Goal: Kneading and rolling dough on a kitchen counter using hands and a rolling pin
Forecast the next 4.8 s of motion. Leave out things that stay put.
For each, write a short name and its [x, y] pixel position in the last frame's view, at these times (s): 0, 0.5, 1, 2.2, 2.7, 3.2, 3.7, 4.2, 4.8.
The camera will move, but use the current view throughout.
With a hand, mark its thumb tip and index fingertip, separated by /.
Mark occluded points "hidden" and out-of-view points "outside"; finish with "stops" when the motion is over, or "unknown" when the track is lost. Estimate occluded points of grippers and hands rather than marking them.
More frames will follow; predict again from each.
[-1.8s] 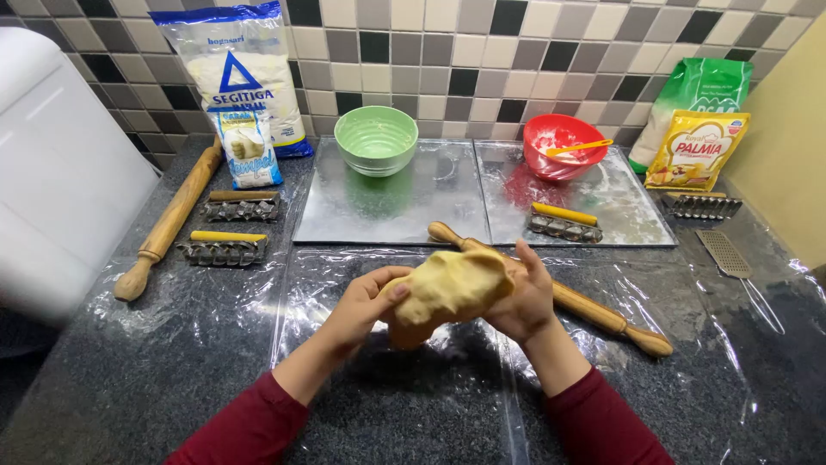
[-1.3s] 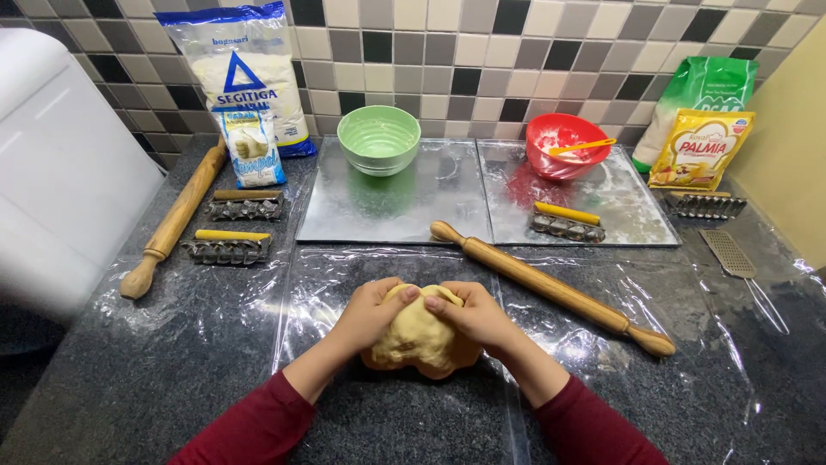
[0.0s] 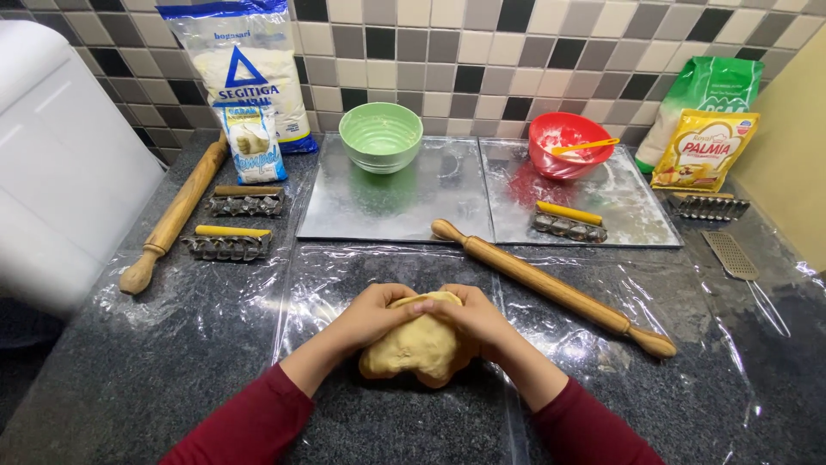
yellow dough: [418, 342] [425, 338] [430, 327] [438, 333] [439, 333] [432, 340] [428, 352] [428, 353] [421, 327]
left hand: [427, 307]/[425, 306] [418, 291]/[422, 304] [414, 287]/[421, 294] [414, 286]/[416, 282] [410, 277]/[422, 285] [416, 285]/[423, 284] [415, 280]/[427, 279] [430, 301]/[431, 294] [406, 282]/[405, 283]
right hand: [423, 303]/[430, 311] [423, 291]/[424, 305] [435, 303]/[438, 292] [434, 289]/[443, 298] [429, 285]/[430, 298] [440, 289]/[430, 297] [430, 300]/[417, 292] [427, 302]/[432, 294] [439, 285]/[439, 291]

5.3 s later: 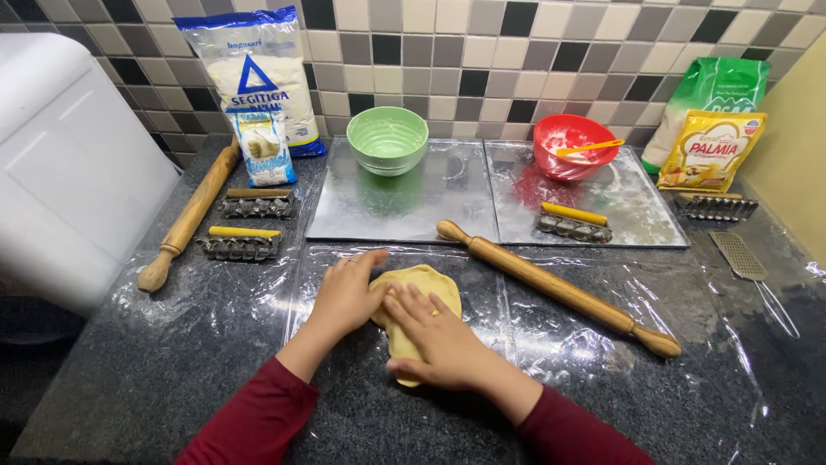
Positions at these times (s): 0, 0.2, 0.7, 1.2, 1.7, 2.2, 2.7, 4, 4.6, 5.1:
yellow dough: [413, 316] [413, 321] [418, 319] [435, 285] [423, 289] [427, 271] [411, 317] [432, 354] [428, 346] [427, 353]
left hand: [388, 285]/[385, 256] [389, 288]/[377, 254] [387, 294]/[377, 284] [416, 276]/[432, 284] [415, 273]/[407, 284] [374, 251]/[387, 255] [392, 297]/[385, 263] [389, 285]/[395, 305] [391, 306]/[391, 302] [421, 300]/[419, 315]
right hand: [387, 368]/[384, 298] [400, 341]/[400, 290] [442, 287]/[446, 282] [471, 251]/[464, 254] [437, 285]/[455, 258] [479, 269]/[481, 232] [444, 290]/[460, 292] [461, 297]/[450, 299] [437, 302]/[437, 295] [423, 296]/[426, 292]

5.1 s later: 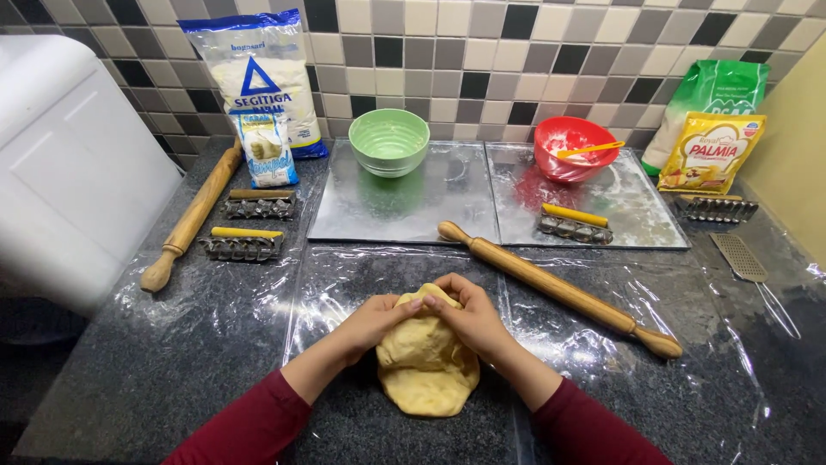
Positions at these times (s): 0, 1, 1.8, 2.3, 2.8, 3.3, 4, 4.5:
yellow dough: [427, 355] [428, 355] [426, 348] [424, 351] [424, 351] [425, 331] [429, 328] [410, 340]
left hand: [422, 303]/[420, 318] [418, 305]/[417, 308] [418, 301]/[416, 296] [421, 301]/[422, 293] [419, 301]/[422, 299] [383, 259]/[406, 270] [395, 298]/[388, 308] [391, 288]/[388, 270]
right hand: [423, 298]/[427, 294] [430, 304]/[430, 303] [435, 292]/[436, 277] [429, 304]/[429, 288] [421, 314]/[423, 296] [422, 320]/[422, 296] [439, 302]/[450, 276] [400, 344]/[402, 283]

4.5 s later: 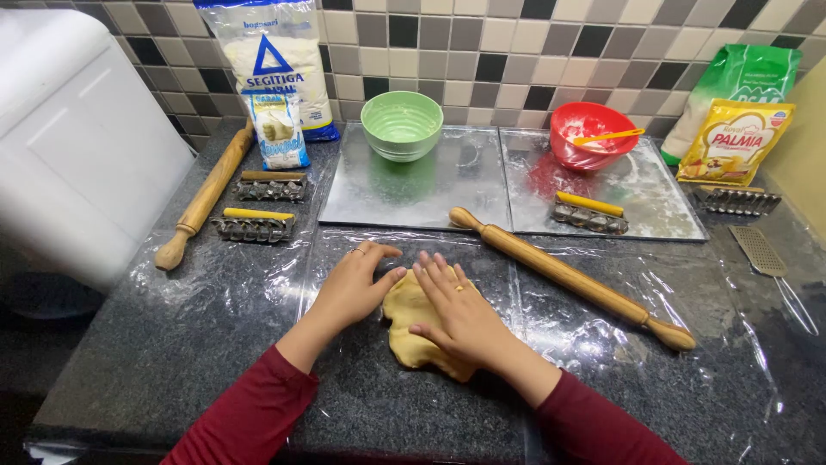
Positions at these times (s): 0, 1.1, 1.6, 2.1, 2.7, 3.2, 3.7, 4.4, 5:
yellow dough: [421, 324] [436, 301] [436, 323] [425, 326] [431, 328] [438, 329] stops
left hand: [402, 272]/[399, 254] [428, 314]/[422, 302] [425, 327]/[429, 333] [424, 364]/[412, 276] [410, 289]/[407, 240] [429, 292]/[415, 276] [439, 269]/[436, 270] [439, 267]/[438, 280] [450, 285]/[447, 268]
right hand: [410, 328]/[413, 267] [437, 357]/[436, 299] [446, 336]/[442, 327] [411, 326]/[416, 277] [441, 299]/[458, 268] [448, 280]/[451, 272] [446, 267]/[445, 267] [451, 266]/[444, 278] [451, 276]/[448, 283]

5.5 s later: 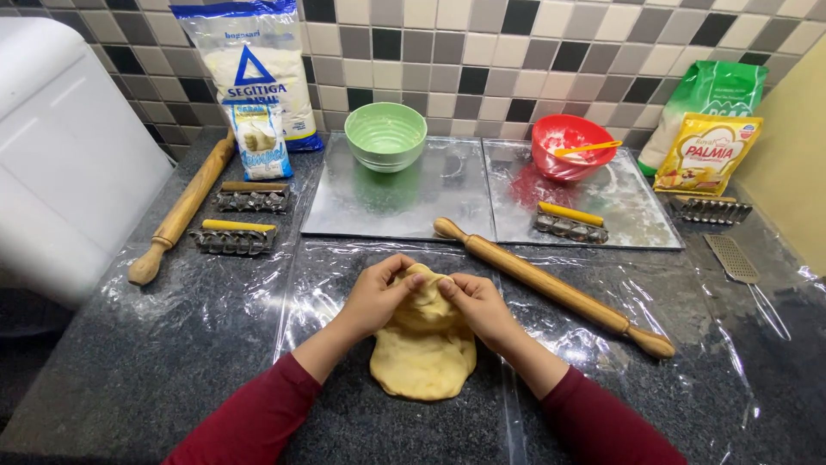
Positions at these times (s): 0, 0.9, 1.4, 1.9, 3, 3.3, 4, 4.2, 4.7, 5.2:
yellow dough: [423, 337] [419, 326] [419, 324] [423, 337] [461, 337] [442, 358] [430, 366] [429, 364] [441, 363] [428, 374]
left hand: [424, 276]/[425, 273] [400, 256]/[402, 255] [395, 253]/[395, 251] [403, 302]/[412, 248] [448, 346]/[458, 318] [422, 327]/[411, 348] [410, 343]/[399, 331] [421, 332]/[404, 332] [399, 393]/[415, 360] [418, 331]/[412, 326]
right hand: [440, 283]/[432, 290] [431, 292]/[429, 299] [442, 292]/[437, 293] [468, 279]/[458, 291] [476, 296]/[482, 287] [478, 287]/[460, 282] [462, 309]/[459, 300] [457, 306]/[452, 300] [512, 321]/[509, 318] [444, 302]/[441, 280]

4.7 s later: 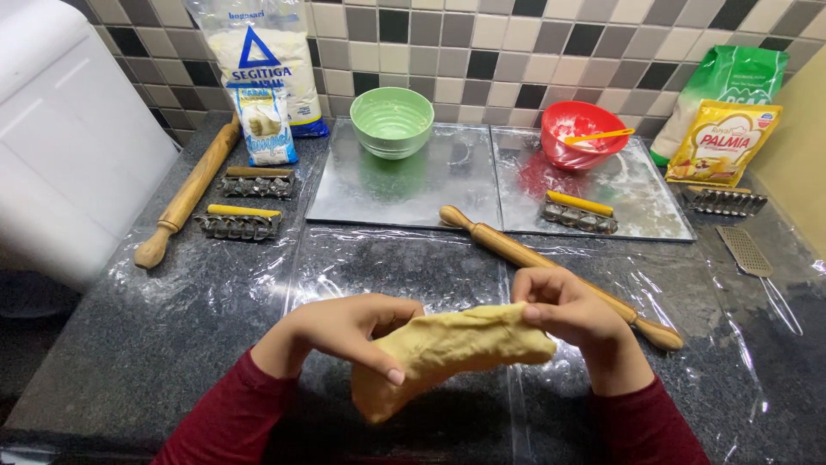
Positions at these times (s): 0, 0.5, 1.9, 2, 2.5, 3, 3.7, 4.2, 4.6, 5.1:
yellow dough: [445, 351] [433, 362] [435, 354] [436, 354] [445, 338] [430, 326] [441, 395] [443, 384] stops
left hand: [403, 381]/[420, 348] [423, 319]/[417, 314] [404, 306]/[405, 303] [403, 302]/[404, 303] [402, 304]/[410, 302] [387, 308]/[379, 285] [431, 334]/[428, 323] [432, 312]/[428, 316] [424, 329]/[404, 327] [415, 344]/[390, 333]
right hand: [518, 311]/[515, 308] [449, 291]/[447, 268] [465, 318]/[468, 313] [464, 308]/[463, 302] [487, 287]/[481, 303] [476, 303]/[474, 269] [438, 320]/[425, 297] [435, 307]/[446, 324] [437, 305]/[441, 319] [433, 313]/[443, 323]

